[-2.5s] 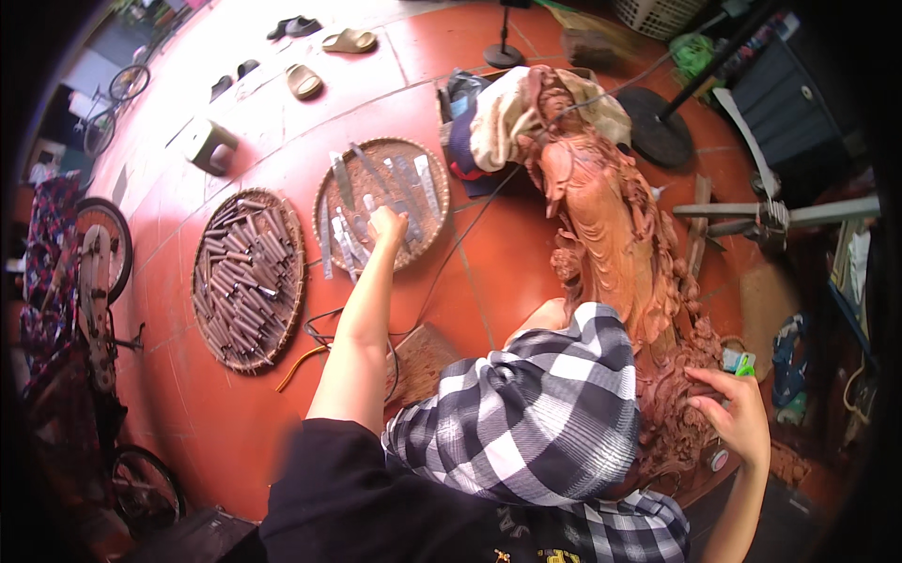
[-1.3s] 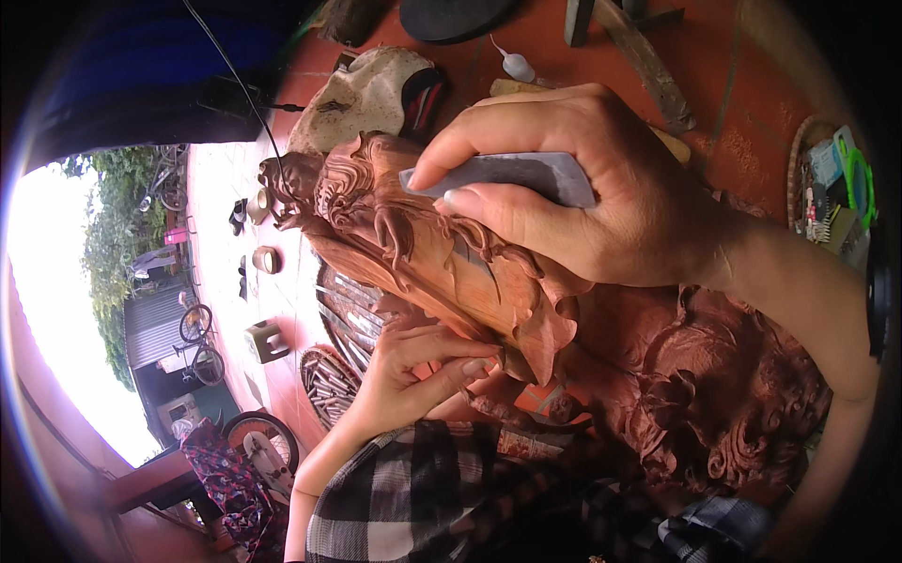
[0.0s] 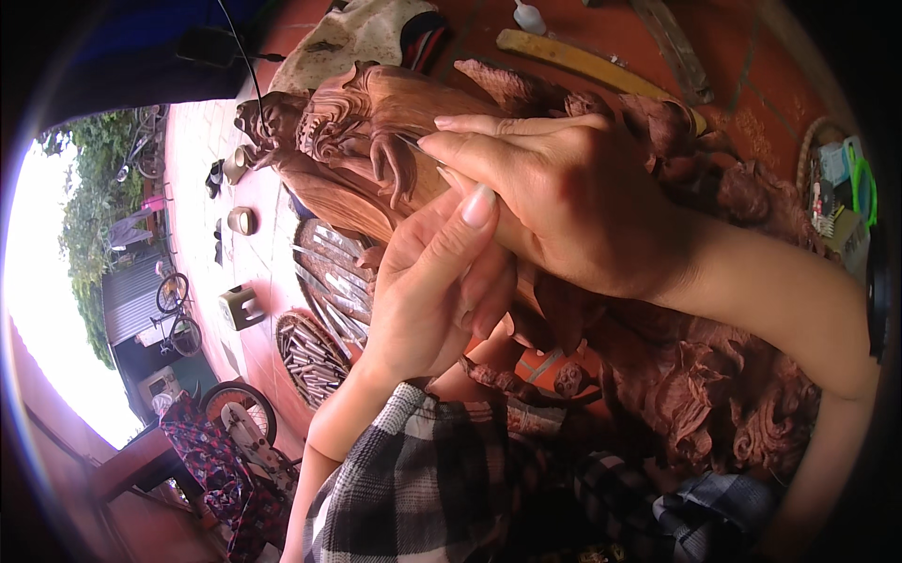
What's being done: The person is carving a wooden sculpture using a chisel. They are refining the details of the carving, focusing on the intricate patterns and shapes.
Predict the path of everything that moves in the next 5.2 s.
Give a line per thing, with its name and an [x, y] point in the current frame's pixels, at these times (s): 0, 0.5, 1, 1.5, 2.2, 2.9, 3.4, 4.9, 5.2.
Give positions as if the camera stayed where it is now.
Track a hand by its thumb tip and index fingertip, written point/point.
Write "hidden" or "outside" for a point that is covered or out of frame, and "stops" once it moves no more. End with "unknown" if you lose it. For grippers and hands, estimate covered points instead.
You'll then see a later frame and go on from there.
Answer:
flat steel scraper blade: hidden [454, 180] [459, 149] [476, 154] [464, 167] [461, 168] [458, 149] [460, 180] [483, 155]
left hand: [458, 183]/[518, 210] [462, 196]/[515, 230] [466, 152]/[526, 174] [458, 165]/[521, 214] [457, 173]/[516, 190] [465, 175]/[528, 206] [461, 154]/[525, 181] [237, 177]/[246, 173] [418, 242]/[472, 237]
right hand: [471, 194]/[438, 145] [478, 199]/[435, 152] [488, 169]/[440, 134] [489, 173]/[444, 133] [483, 178]/[435, 142] [486, 179]/[451, 155] [498, 165]/[435, 134] [459, 196]/[437, 158] [467, 167]/[447, 134]

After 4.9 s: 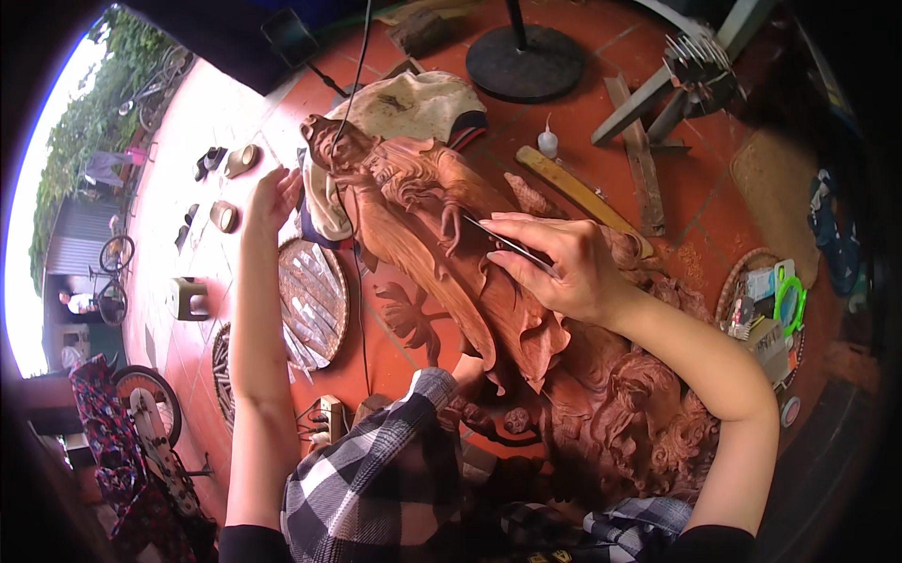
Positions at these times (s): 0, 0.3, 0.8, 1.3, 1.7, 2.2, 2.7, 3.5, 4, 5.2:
flat steel scraper blade: [510, 243] [533, 233] [519, 223] [515, 238] [514, 248] [512, 252] [506, 243] [496, 259] [566, 205] [529, 203]
left hand: [284, 157]/[291, 157] [478, 272]/[502, 283] [530, 250]/[555, 248] [527, 258]/[555, 251] [533, 278]/[554, 270] [522, 286]/[544, 271] [520, 276]/[545, 261] [512, 290]/[538, 273] [505, 293]/[492, 271] [533, 247]/[554, 233]
right hand: [507, 253]/[501, 224] [523, 238]/[515, 212] [511, 242]/[498, 212] [512, 245]/[497, 214] [513, 267]/[505, 218] [513, 271]/[504, 219] [511, 274]/[499, 214] [510, 275]/[495, 222] [549, 221]/[553, 210] [504, 205]/[502, 191]

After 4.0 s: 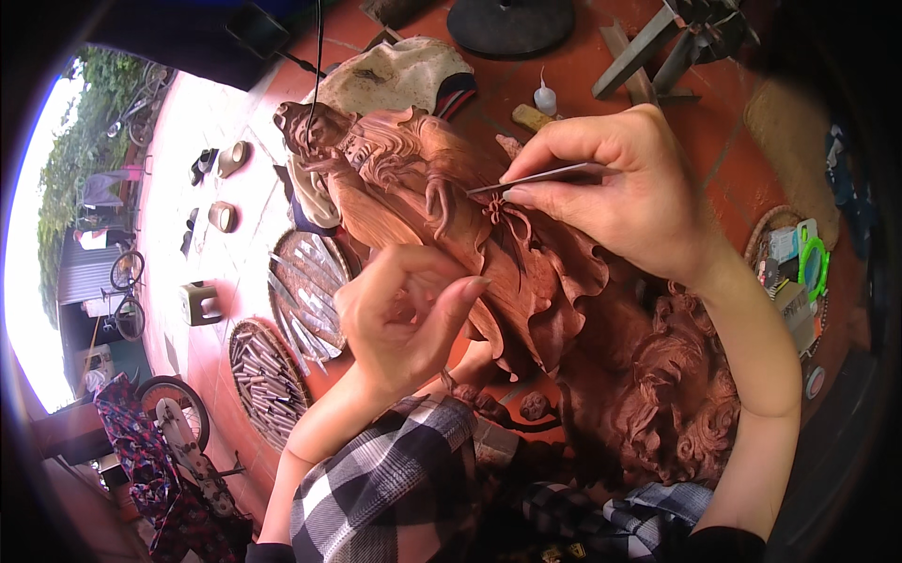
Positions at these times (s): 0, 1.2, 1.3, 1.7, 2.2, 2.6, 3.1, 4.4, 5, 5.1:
flat steel scraper blade: [543, 177] [502, 180] [488, 194] [477, 199] [476, 197] [563, 194] [533, 258] hidden [488, 230] [491, 224]
left hand: [486, 289]/[470, 265] [509, 233]/[537, 210] [495, 233]/[525, 203] [498, 223]/[529, 200] [485, 225]/[523, 202] [499, 352]/[489, 320] [542, 306]/[564, 337] [526, 331]/[534, 330] [509, 303]/[525, 304] [510, 298]/[526, 303]
right hand: [524, 200]/[527, 186] [472, 187]/[468, 171] [469, 194]/[470, 177] [464, 196]/[467, 180] [462, 197]/[467, 186] [544, 243]/[548, 236] [549, 241]/[529, 219] [495, 251]/[468, 206] [493, 250]/[498, 224] [496, 245]/[497, 221]

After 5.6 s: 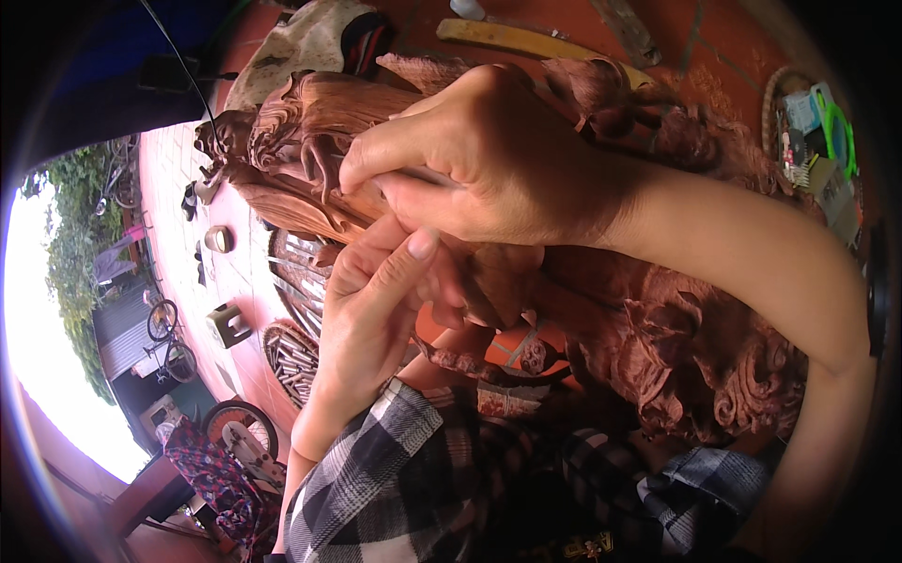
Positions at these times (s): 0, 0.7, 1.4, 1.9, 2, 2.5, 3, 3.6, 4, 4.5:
flat steel scraper blade: [409, 173] [414, 176] [402, 135] [395, 111] [389, 120] [395, 125] [386, 137] [380, 122] [383, 129] [379, 121]
left hand: [413, 219]/[452, 206] [421, 207]/[459, 204] [412, 184]/[450, 212] [386, 149]/[440, 187] [395, 154]/[435, 183] [393, 161]/[439, 182] [373, 165]/[430, 191] [390, 157]/[423, 182] [387, 164]/[428, 173] [370, 166]/[429, 191]
right hand: [384, 188]/[358, 175] [384, 188]/[370, 180] [370, 153]/[342, 152] [372, 138]/[343, 141] [373, 143]/[344, 146] [370, 152]/[346, 147] [364, 151]/[335, 143] [366, 145]/[358, 131] stops

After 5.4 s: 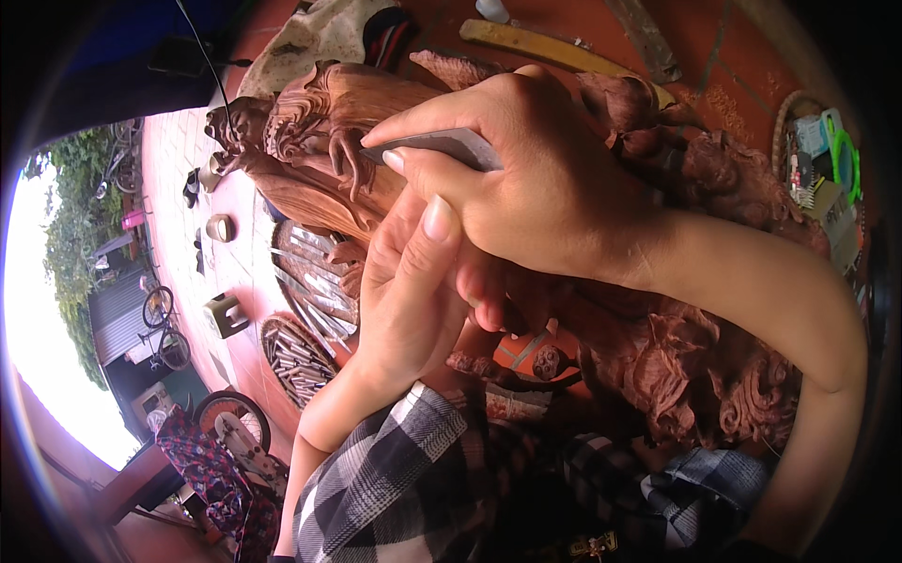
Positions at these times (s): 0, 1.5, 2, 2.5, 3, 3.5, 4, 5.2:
flat steel scraper blade: [433, 146] [420, 145] [425, 118] [436, 116] [424, 129] [426, 146] [492, 74] [517, 177]
left hand: [419, 173]/[469, 232] [403, 164]/[456, 222] [410, 142]/[468, 204] [411, 151]/[473, 181] [401, 169]/[470, 172] [428, 181]/[480, 195] [489, 380]/[518, 325] [439, 309]/[457, 281]
right hand: [410, 153]/[400, 153] [398, 145]/[368, 135] [405, 142]/[374, 138] [408, 136]/[378, 133] [393, 138]/[361, 137] [396, 147]/[376, 143] [454, 86]/[436, 91] [504, 170]/[500, 132]

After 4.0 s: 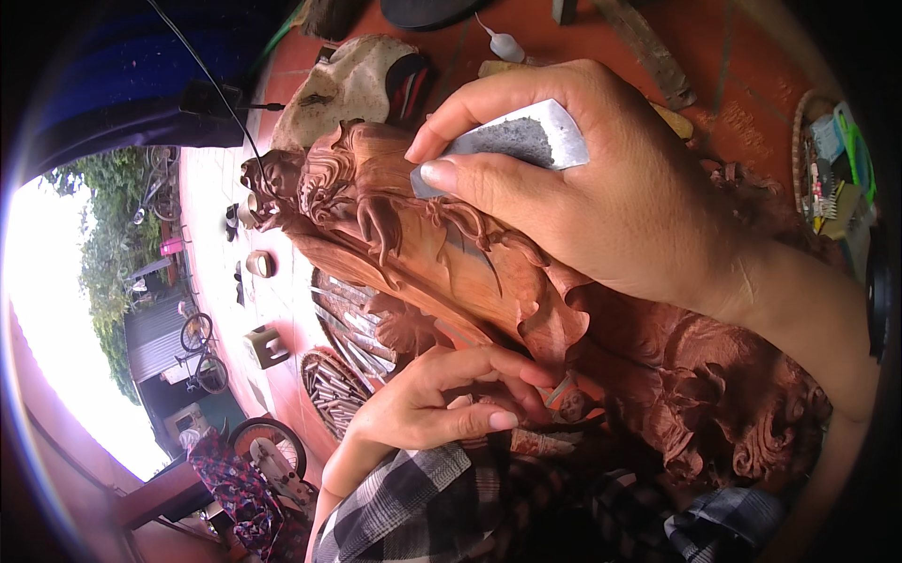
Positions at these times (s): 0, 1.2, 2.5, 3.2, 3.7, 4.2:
flat steel scraper blade: [499, 145] [527, 247] [595, 198] [419, 267] [473, 161] [467, 191]
left hand: [510, 427]/[539, 374] [465, 361]/[484, 332] [433, 314]/[456, 293] [502, 389]/[562, 398] [523, 327]/[432, 200] [523, 312]/[446, 197]
right hand: [463, 163]/[448, 166] [513, 244]/[511, 203] [579, 218]/[581, 121] [408, 314]/[406, 252] [448, 170]/[450, 153] [456, 195]/[460, 191]

